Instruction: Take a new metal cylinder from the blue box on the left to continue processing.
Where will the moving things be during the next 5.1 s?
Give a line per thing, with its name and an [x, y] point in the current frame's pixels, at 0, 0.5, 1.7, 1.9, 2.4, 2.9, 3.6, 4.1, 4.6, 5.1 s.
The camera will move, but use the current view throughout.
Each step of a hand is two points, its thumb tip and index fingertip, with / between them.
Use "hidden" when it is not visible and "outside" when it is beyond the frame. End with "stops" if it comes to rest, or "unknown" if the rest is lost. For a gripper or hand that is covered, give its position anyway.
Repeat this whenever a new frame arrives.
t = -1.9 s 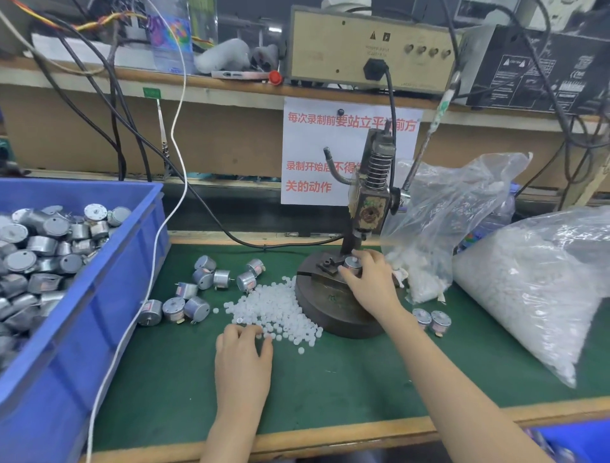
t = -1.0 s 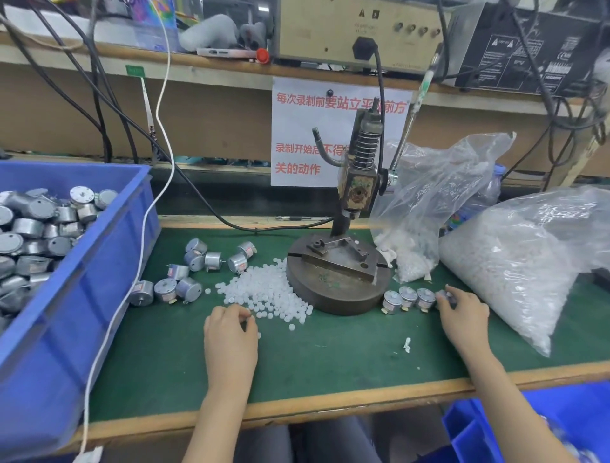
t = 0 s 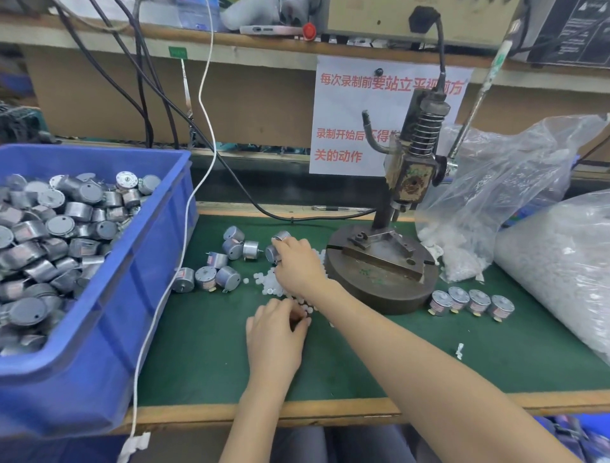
small silver cylindrical motor: [274, 254] [279, 258] [317, 305] [316, 306] [309, 313] [305, 313] [383, 245] [389, 240] stops
metal hand press lever: [482, 94] [482, 94] [482, 94] [482, 94] [482, 94] [482, 94] [482, 94] [482, 94] [482, 94] [493, 85]
left hand: [306, 308]/[301, 309] [307, 312]/[312, 308] [294, 305]/[300, 310] [294, 305]/[300, 310] [291, 305]/[299, 310] [290, 305]/[298, 311] [294, 304]/[302, 312] [295, 305]/[302, 314] stops
right hand: [282, 261]/[275, 234] [278, 255]/[278, 244] [314, 308]/[311, 280] [310, 308]/[309, 279] [302, 324]/[305, 292] [300, 313]/[301, 285] [369, 245]/[379, 233] [375, 239]/[396, 232] [429, 200]/[449, 180] [474, 105]/[484, 91]

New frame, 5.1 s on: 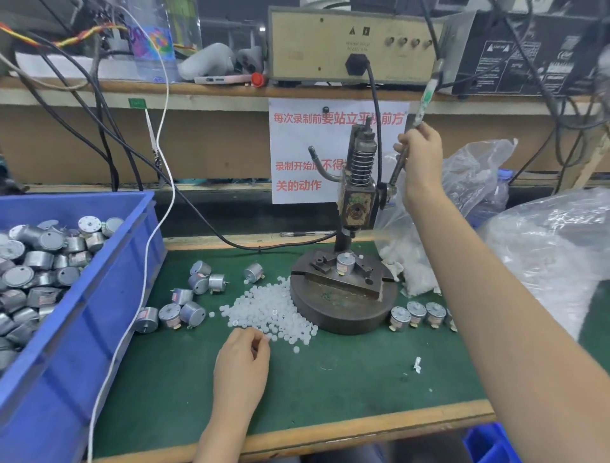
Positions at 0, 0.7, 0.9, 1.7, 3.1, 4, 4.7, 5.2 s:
small silver cylindrical motor: [345, 263] [345, 263] [345, 263] [376, 298] hidden [388, 334] stops
small silver cylindrical motor: [254, 273] [254, 273] [254, 273] [254, 273] [252, 273] [289, 319] [273, 336] [268, 338]
metal hand press lever: [417, 119] [444, 161] [411, 124] stops
left hand: [262, 337]/[268, 345] [263, 336]/[268, 347] [264, 338]/[268, 347] [263, 335]/[259, 325] [270, 336]/[273, 338] [246, 341]/[259, 329] stops
right hand: [401, 138]/[410, 124] [407, 165]/[408, 167] [388, 234]/[395, 216] [359, 303]/[367, 288] [268, 275]/[247, 255] [281, 323]/[278, 310] [271, 334]/[264, 304] [265, 341]/[258, 309]

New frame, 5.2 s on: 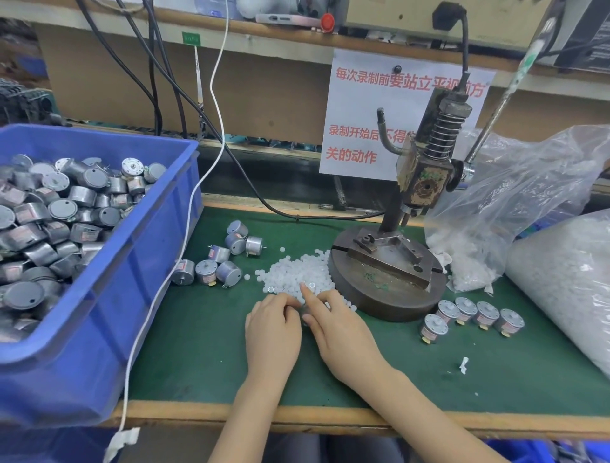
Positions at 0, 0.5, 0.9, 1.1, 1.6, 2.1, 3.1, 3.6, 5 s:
small silver cylindrical motor: [306, 310] [302, 312] [326, 303] [322, 302] [312, 307] [379, 265] [395, 245] stops
left hand: [283, 306]/[298, 302] [291, 311]/[308, 305] [330, 320]/[333, 298] [321, 318]/[326, 298] [318, 311]/[321, 288] [317, 312]/[320, 305] [289, 307]/[294, 294] [298, 303]/[299, 293] [291, 304]/[291, 306]
right hand: [302, 313]/[297, 279] [304, 307]/[303, 280] [321, 297]/[317, 283] [317, 299]/[315, 278] [318, 318]/[307, 284] [366, 271]/[380, 256] [420, 230]/[435, 207] [475, 144]/[472, 134] [384, 244]/[391, 234]

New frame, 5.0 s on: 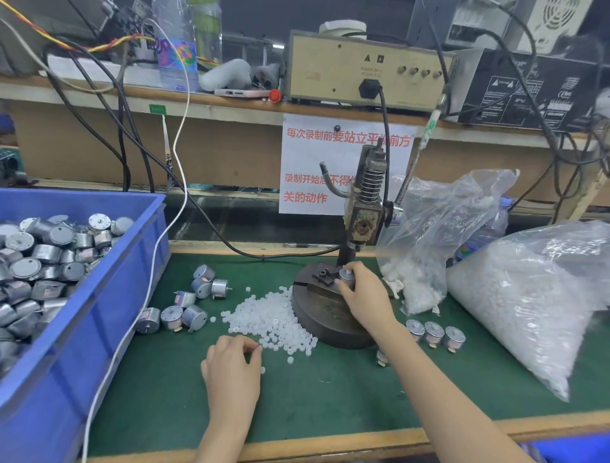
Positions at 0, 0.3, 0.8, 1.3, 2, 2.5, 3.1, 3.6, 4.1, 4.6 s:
small silver cylindrical motor: [347, 277] [362, 296] [415, 343] [402, 343] [405, 352] stops
small silver cylindrical motor: [219, 288] [219, 288] [219, 288] [219, 288] [220, 288] [236, 291] [275, 329] [268, 340] [259, 343] [254, 346]
left hand: [255, 342]/[256, 344] [257, 344]/[260, 343] [259, 344]/[264, 343] [256, 342]/[263, 340] [263, 341]/[269, 339] [250, 339]/[261, 331] [243, 345]/[257, 338] [241, 345]/[258, 338] [234, 345]/[250, 329] [236, 352]/[254, 339]
right hand: [339, 277]/[345, 267] [348, 298]/[355, 287] [400, 348]/[409, 327] [393, 339]/[393, 323] [226, 291]/[226, 268] [224, 292]/[237, 272] [268, 329]/[267, 311] [265, 332]/[263, 309] [255, 341]/[255, 307] [248, 345]/[249, 312]

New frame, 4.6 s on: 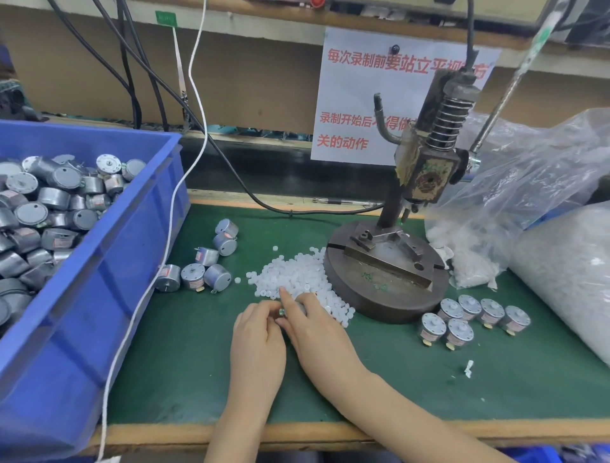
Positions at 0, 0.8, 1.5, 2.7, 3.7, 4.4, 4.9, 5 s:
small silver cylindrical motor: [284, 313] [319, 297] [348, 272] [398, 242] [398, 242] [395, 247] [414, 326] [416, 326]
metal hand press lever: [518, 76] [518, 76] [518, 76] [518, 76] [583, 124] [523, 72] stops
left hand: [264, 318]/[284, 305] [276, 316]/[296, 312] [279, 317]/[300, 317] [283, 316]/[302, 314] [273, 316]/[279, 301] [285, 308]/[291, 291] [292, 317]/[299, 309] [294, 319]/[301, 311]
right hand: [277, 313]/[278, 276] [301, 301]/[320, 285] [342, 269]/[335, 252] [440, 221]/[492, 184] [513, 138]/[523, 129] [384, 244]/[385, 232] [399, 327]/[400, 311] [403, 329]/[403, 313]

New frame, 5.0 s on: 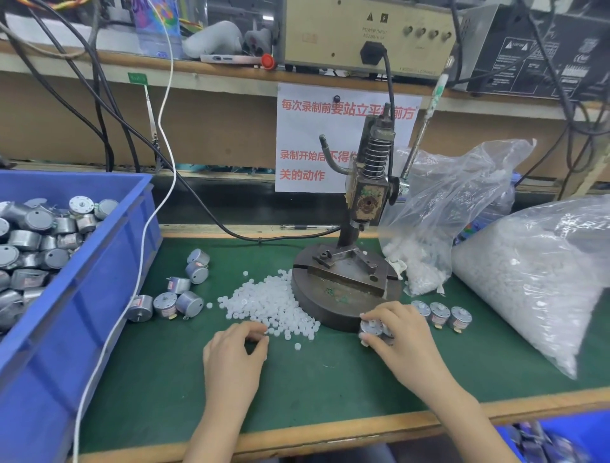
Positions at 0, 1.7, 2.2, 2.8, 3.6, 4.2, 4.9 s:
small silver cylindrical motor: [190, 304] [215, 286] [300, 307] [279, 335] [269, 332] [312, 313] [347, 265]
left hand: [264, 337]/[270, 328] [255, 331]/[262, 321] [278, 338]/[287, 328] [250, 333]/[270, 327] [242, 337]/[265, 328] [247, 333]/[268, 328] [268, 329]/[269, 311]
right hand: [363, 337]/[362, 321] [204, 288]/[213, 260] [293, 314]/[294, 287] [278, 329]/[269, 298] [266, 343]/[261, 305] [295, 324]/[303, 301] [335, 267]/[347, 252]

